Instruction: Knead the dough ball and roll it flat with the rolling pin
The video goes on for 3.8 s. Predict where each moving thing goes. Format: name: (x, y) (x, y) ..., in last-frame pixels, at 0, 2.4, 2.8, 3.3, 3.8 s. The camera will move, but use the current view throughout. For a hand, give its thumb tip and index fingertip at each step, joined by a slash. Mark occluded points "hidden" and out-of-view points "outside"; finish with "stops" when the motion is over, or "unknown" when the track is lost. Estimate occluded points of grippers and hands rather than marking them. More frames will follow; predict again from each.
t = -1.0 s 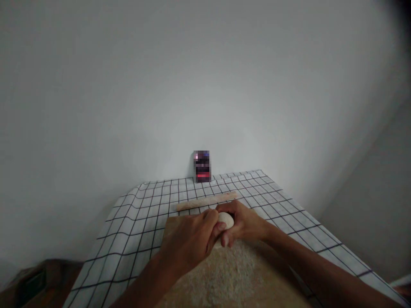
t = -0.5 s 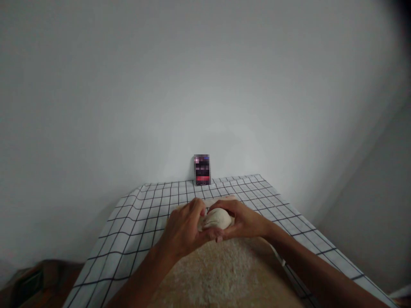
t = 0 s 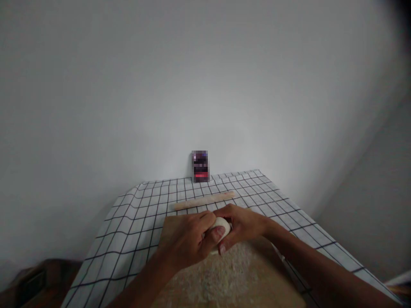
white dough ball: (220, 229) (218, 227) (214, 221) (212, 212) (209, 211)
left hand: (223, 229)/(211, 238) (208, 208)/(209, 211) (205, 203)/(206, 216) (211, 205)/(210, 216) unknown
right hand: (224, 263)/(210, 237) (212, 230)/(208, 226) (209, 222)/(207, 219) unknown

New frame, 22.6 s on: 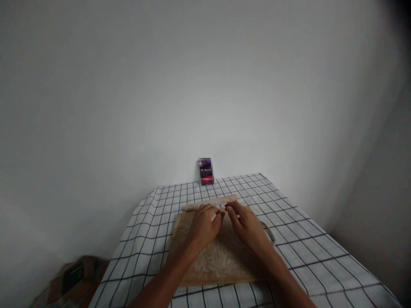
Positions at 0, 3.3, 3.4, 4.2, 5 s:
wooden rolling pin: (211, 202) (247, 188) (250, 187) (246, 187) (245, 188)
wooden cutting board: (220, 242) (219, 230) stops
left hand: (222, 211)/(224, 218) (186, 255)/(175, 229) (184, 253)/(176, 232) (224, 208)/(215, 207) (217, 228)/(220, 211)
right hand: (228, 208)/(224, 211) (245, 201)/(253, 209) (249, 201)/(249, 204) (246, 199)/(248, 204) (248, 201)/(251, 206)

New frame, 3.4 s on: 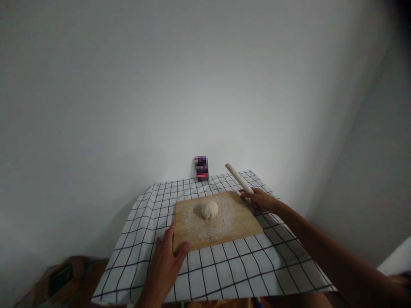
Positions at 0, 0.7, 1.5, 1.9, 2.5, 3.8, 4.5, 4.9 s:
wooden rolling pin: (242, 181) (238, 182) (238, 182) (237, 182) (240, 181) (215, 206) stops
left hand: (184, 240)/(175, 223) (219, 199)/(211, 199) (214, 217)/(216, 203) (215, 201)/(216, 192) (194, 173)/(195, 176) (203, 193)/(205, 197) (203, 200)/(207, 197) (201, 200)/(203, 196)
right hand: (241, 194)/(241, 197) (239, 192)/(240, 197) (240, 194)/(243, 198) (240, 194)/(243, 198) (242, 192)/(243, 197) (219, 195)/(232, 207) (223, 199)/(232, 212) (221, 196)/(233, 210)

